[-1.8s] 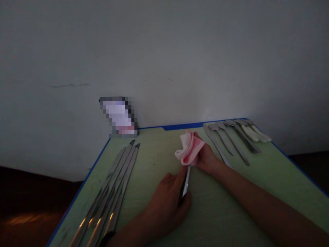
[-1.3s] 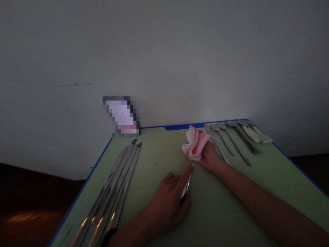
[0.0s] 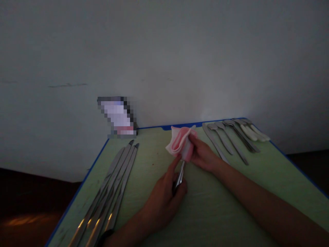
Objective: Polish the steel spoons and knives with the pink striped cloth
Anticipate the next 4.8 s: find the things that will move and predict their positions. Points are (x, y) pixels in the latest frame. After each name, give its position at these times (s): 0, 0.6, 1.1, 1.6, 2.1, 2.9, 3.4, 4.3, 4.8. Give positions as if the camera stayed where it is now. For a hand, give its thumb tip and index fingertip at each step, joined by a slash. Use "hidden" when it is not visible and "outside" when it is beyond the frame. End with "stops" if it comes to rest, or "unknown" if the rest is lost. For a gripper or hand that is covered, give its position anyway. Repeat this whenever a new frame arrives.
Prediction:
pink striped cloth: (181, 142) (182, 144) (180, 143) (181, 143) (194, 139) (176, 149) (192, 139) (186, 140) (170, 155)
steel table knife: (184, 163) (185, 166) (183, 164) (183, 164) (190, 165) (183, 165) (190, 164) (188, 162) (180, 152)
left hand: (183, 182)/(182, 157) (184, 195)/(191, 165) (183, 187)/(183, 159) (183, 189)/(186, 161) (186, 201)/(193, 168) (184, 186)/(185, 169) (184, 196)/(189, 169) (186, 180)/(186, 191) (183, 174)/(184, 194)
right hand: (188, 134)/(183, 136) (184, 138)/(182, 139) (187, 137)/(183, 137) (189, 134)/(185, 137) (198, 129)/(193, 133) (186, 138)/(180, 148) (196, 130)/(192, 134) (190, 134)/(187, 137) (176, 167)/(170, 156)

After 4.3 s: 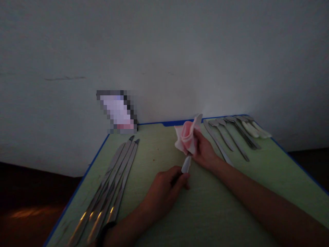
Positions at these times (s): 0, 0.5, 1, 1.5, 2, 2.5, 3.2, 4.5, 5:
pink striped cloth: (187, 137) (170, 150) (180, 137) (175, 141) (175, 139) (184, 137) (177, 147) (179, 145) (195, 133)
steel table knife: (189, 158) (181, 148) (187, 157) (181, 151) (179, 148) (183, 156) (186, 152) (184, 158) (195, 162)
left hand: (186, 175)/(187, 186) (184, 170)/(185, 189) (187, 181)/(181, 195) (184, 172)/(182, 183) (178, 166)/(181, 174) (173, 161)/(187, 173) (185, 170)/(186, 176) (180, 187)/(178, 188) (187, 203)/(184, 208)
right hand: (191, 130)/(188, 133) (177, 163)/(171, 152) (185, 135)/(182, 136) (182, 141)/(179, 148) (178, 149)/(178, 154) (190, 134)/(183, 137) (184, 142)/(179, 147) (183, 139)/(180, 152) (199, 125)/(195, 126)

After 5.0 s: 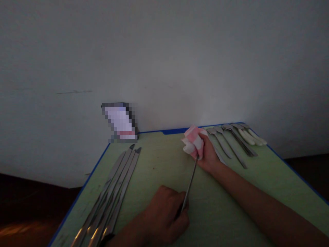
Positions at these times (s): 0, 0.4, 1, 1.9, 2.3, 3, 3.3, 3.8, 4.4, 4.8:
pink striped cloth: (194, 141) (172, 157) (187, 145) (177, 153) (178, 151) (177, 152) (177, 152) (177, 153) (198, 141) (181, 151)
steel table knife: (194, 170) (183, 155) (192, 167) (185, 161) (185, 163) (185, 163) (185, 163) (185, 163) (197, 170) (185, 167)
left hand: (187, 213)/(184, 218) (181, 177)/(185, 188) (192, 200)/(186, 213) (189, 190)/(181, 210) (186, 195)/(186, 198) (187, 197)/(186, 200) (187, 197)/(186, 200) (186, 196)/(185, 200) (186, 209)/(186, 210) (185, 189)/(182, 202)
right hand: (198, 133)/(193, 135) (176, 153)/(176, 161) (194, 136)/(187, 140) (185, 143)/(179, 154) (185, 143)/(179, 152) (184, 144)/(179, 154) (184, 144)/(179, 154) (184, 144)/(178, 154) (205, 130)/(199, 131) (192, 141)/(186, 154)

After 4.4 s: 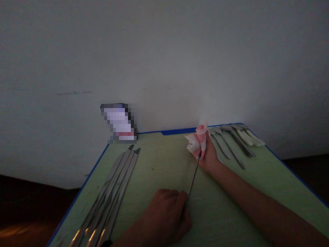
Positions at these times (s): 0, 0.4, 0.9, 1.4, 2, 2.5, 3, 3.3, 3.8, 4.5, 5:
pink striped cloth: (197, 141) (179, 151) hidden hidden (184, 145) (193, 190) (230, 162) (237, 166) (214, 187) (237, 167) (221, 186)
steel table knife: (196, 170) (184, 167) (200, 166) (193, 162) (191, 146) (179, 179) (186, 165) (187, 168) (185, 179) (202, 165) (199, 176)
left hand: (185, 209)/(185, 211) (184, 189)/(180, 202) (191, 207)/(187, 215) (188, 194)/(187, 207) (182, 179)/(183, 190) (167, 168)/(166, 188) (158, 167)/(161, 190) (157, 167)/(163, 189) (165, 180)/(170, 197) (170, 172)/(171, 187) (181, 184)/(184, 194)
right hand: (204, 130)/(198, 131) (190, 141)/(185, 154) unknown

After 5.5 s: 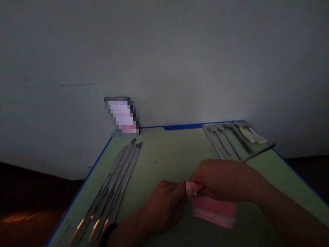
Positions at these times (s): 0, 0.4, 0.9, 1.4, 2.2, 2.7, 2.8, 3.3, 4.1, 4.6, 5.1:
pink striped cloth: (212, 206) (213, 195) (243, 156) (216, 164) (179, 154) (182, 157) stops
steel table knife: (221, 172) (205, 175) (207, 158) (173, 164) (171, 169) (214, 145) (216, 144) (212, 149) (215, 151) (213, 151) (214, 148)
left hand: (187, 196)/(191, 200) (182, 186)/(179, 200) (163, 173)/(172, 183) (161, 158)/(168, 164) (167, 159)/(166, 174) (181, 174)/(183, 176) (183, 179)/(186, 179) (185, 183)/(189, 184) (205, 150)/(200, 136) (214, 150)/(205, 131) (215, 148)/(205, 129)
right hand: (202, 191)/(207, 196) (201, 185)/(214, 188) (230, 151)/(233, 157) (204, 160)/(208, 165) (180, 181)/(179, 175) (205, 140)/(209, 143) (208, 139)/(214, 144) (206, 146)/(210, 148) (217, 151)/(218, 149) (226, 170)/(220, 159) (232, 168)/(222, 156)

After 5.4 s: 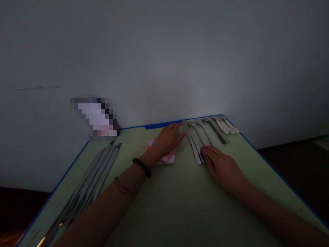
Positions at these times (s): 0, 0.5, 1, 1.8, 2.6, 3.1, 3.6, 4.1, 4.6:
pink striped cloth: (161, 154) (157, 152) (160, 153) (158, 152) (160, 141) (167, 133) (165, 139) (168, 140) (171, 141)
steel table knife: (88, 180) (88, 180) (78, 186) (56, 196) (107, 185) (120, 173) (138, 174) (155, 171) (159, 161)
left hand: (187, 136)/(183, 126) (127, 153)/(130, 141) (99, 179)/(98, 170) (99, 169)/(90, 175) (136, 163)/(127, 173) (143, 148)/(138, 157) (156, 155)/(151, 163) (162, 173)/(160, 183) (162, 167)/(166, 175)
right hand: (205, 157)/(199, 150) (158, 166)/(153, 151) (154, 168)/(148, 154) (154, 167)/(147, 154) (170, 140)/(165, 134) (179, 133)/(171, 131) (175, 135)/(166, 136) unknown

